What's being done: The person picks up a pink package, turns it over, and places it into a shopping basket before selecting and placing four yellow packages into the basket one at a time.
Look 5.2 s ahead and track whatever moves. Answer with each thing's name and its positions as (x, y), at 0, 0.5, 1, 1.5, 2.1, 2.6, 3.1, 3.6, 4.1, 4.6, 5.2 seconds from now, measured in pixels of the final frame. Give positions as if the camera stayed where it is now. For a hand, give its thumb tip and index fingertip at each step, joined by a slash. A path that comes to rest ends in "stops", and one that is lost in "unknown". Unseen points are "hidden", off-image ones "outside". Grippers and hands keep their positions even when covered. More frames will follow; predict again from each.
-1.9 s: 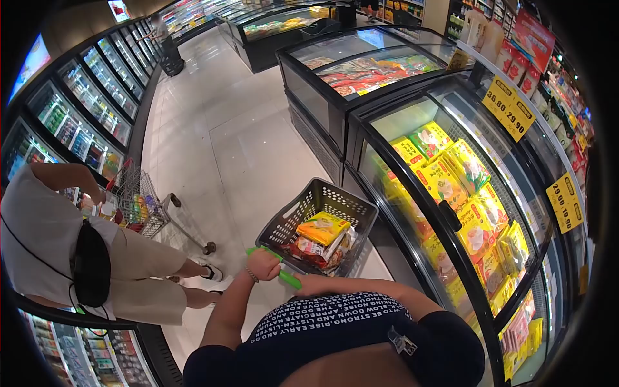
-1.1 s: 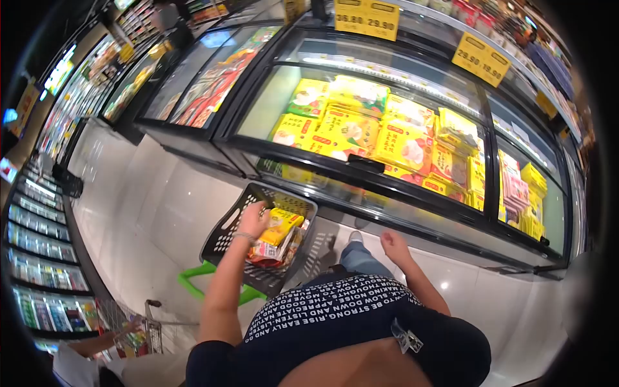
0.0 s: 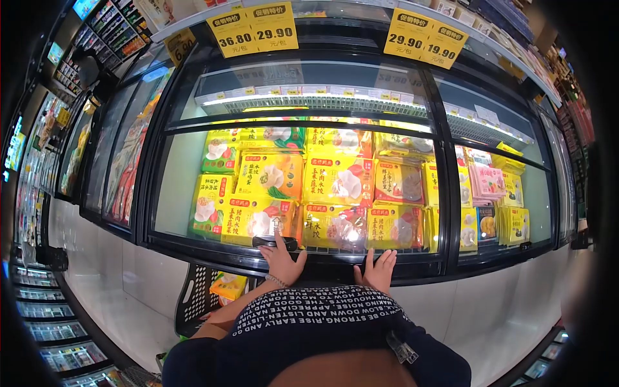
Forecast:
sliding glass freezer lid with black handle: (298, 184) (300, 141) (301, 112) (293, 100) (286, 97) stops
left hand: (305, 253)/(273, 233) (309, 209)/(283, 180) (310, 163)/(298, 132) (291, 172)/(291, 143) (284, 191)/(280, 170) (222, 276)/(218, 260) (212, 310)/(216, 311) (237, 312)/(241, 315) (226, 317)/(231, 323) (232, 291)/(231, 298) (229, 279)/(232, 280)
right hand: (356, 268)/(374, 248) (362, 210)/(370, 185) (364, 158)/(369, 134) (362, 163)/(368, 136) (333, 269)/(334, 257) (318, 263)/(321, 260) (239, 278)/(229, 261) (241, 273)/(230, 260) (242, 269)/(234, 258) (245, 269)/(237, 259) (247, 271)/(236, 261)

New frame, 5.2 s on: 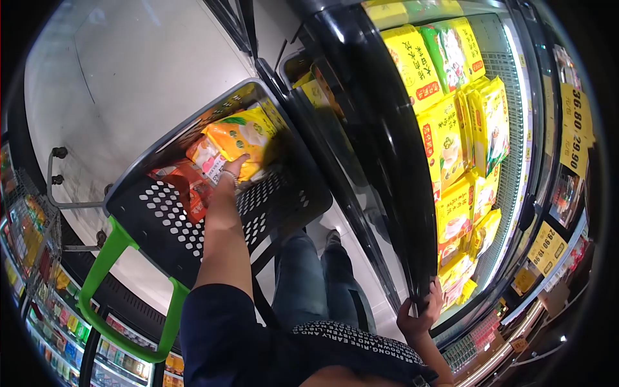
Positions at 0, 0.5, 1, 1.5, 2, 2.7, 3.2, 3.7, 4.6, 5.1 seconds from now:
sliding glass freezer lid with black handle: (544, 160) (544, 160) (544, 160) (544, 160) (544, 160) (544, 160) (544, 160) (544, 160) (544, 160) (543, 173)
yellow dumpling package: (242, 138) (246, 229) outside (435, 351) (451, 289) (442, 206) (448, 180) (446, 147) (444, 145) (465, 155)
left hand: (248, 156)/(246, 154) (246, 270)/(231, 245) outside (480, 360)/(492, 343) (435, 301)/(447, 266) (461, 253)/(450, 242) (461, 254)/(453, 245) (461, 252)/(456, 246) (457, 251)/(450, 242) (460, 257)/(449, 246)
right hand: (413, 298)/(429, 290) (413, 317)/(437, 304) outside/(427, 366) (444, 352)/(476, 321) (462, 313)/(460, 297) (455, 236)/(453, 225) (462, 214)/(459, 204) (463, 185)/(459, 178) (442, 191)/(446, 192) (530, 229)/(535, 223)

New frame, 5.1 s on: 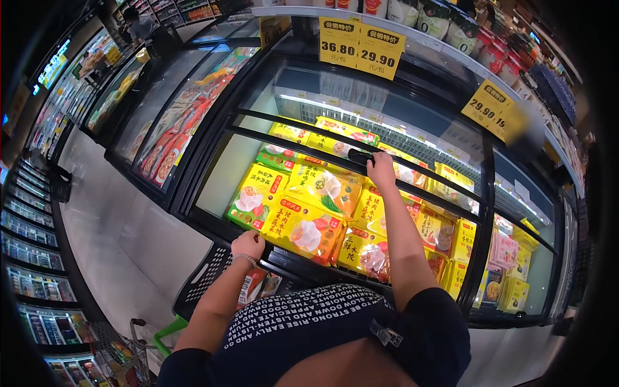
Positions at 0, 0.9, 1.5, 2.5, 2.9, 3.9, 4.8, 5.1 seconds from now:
gray shopping basket with green handle: (227, 285) (227, 285) (227, 285) (227, 303) (228, 309) (218, 316) (174, 300) (161, 284)
sliding glass freezer lid with black handle: (368, 118) (346, 201) (297, 213) stops
left hand: (260, 237)/(257, 237) (256, 235)/(249, 222) (256, 272)/(252, 258) (197, 368)/(204, 369) (218, 377)/(221, 378) (225, 368)/(231, 367) (188, 329)/(187, 330) (173, 315)/(168, 312)
right hand: (369, 162)/(373, 152) (323, 271)/(335, 264) (323, 279)/(327, 265) (275, 304)/(268, 302) (274, 300)/(269, 297) (271, 320)/(266, 319) (203, 313)/(192, 308) (180, 304)/(174, 295)

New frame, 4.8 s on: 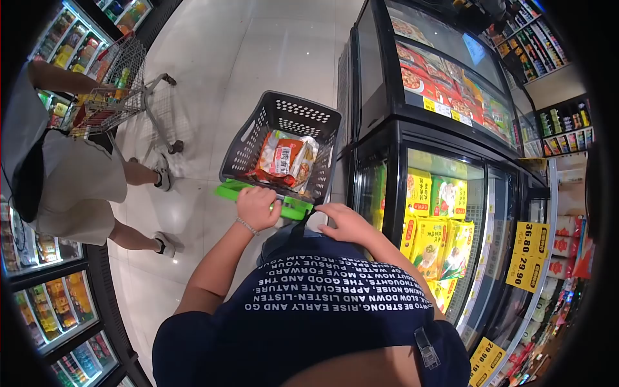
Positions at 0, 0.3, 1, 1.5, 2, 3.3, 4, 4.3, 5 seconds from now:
gray shopping basket with green handle: (282, 150) (286, 119) (296, 54) (302, 21) (312, 1) outside (411, 5) (425, 11) (450, 28)
left hand: (278, 204)/(273, 201) (274, 165)/(272, 155) (282, 70)/(278, 70) (292, 24)/(288, 25) outside/(299, 0) outside outside outside (443, 11)/(443, 13)
right hand: (322, 225)/(318, 205) (297, 173)/(303, 159) (301, 72)/(305, 74) (305, 30)/(309, 32) (311, 3)/(315, 6) outside outside outside/(418, 1) (443, 16)/(446, 20)

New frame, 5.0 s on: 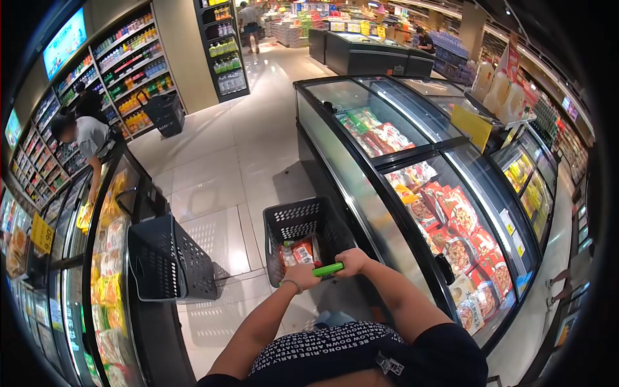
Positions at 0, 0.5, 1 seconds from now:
gray shopping basket with green handle: (305, 242) (293, 184) (287, 160)
left hand: (320, 279)/(312, 274) (303, 216)/(297, 215) (293, 187)/(286, 187)
right hand: (336, 275)/(342, 266) (317, 214)/(324, 208) (306, 186)/(310, 182)

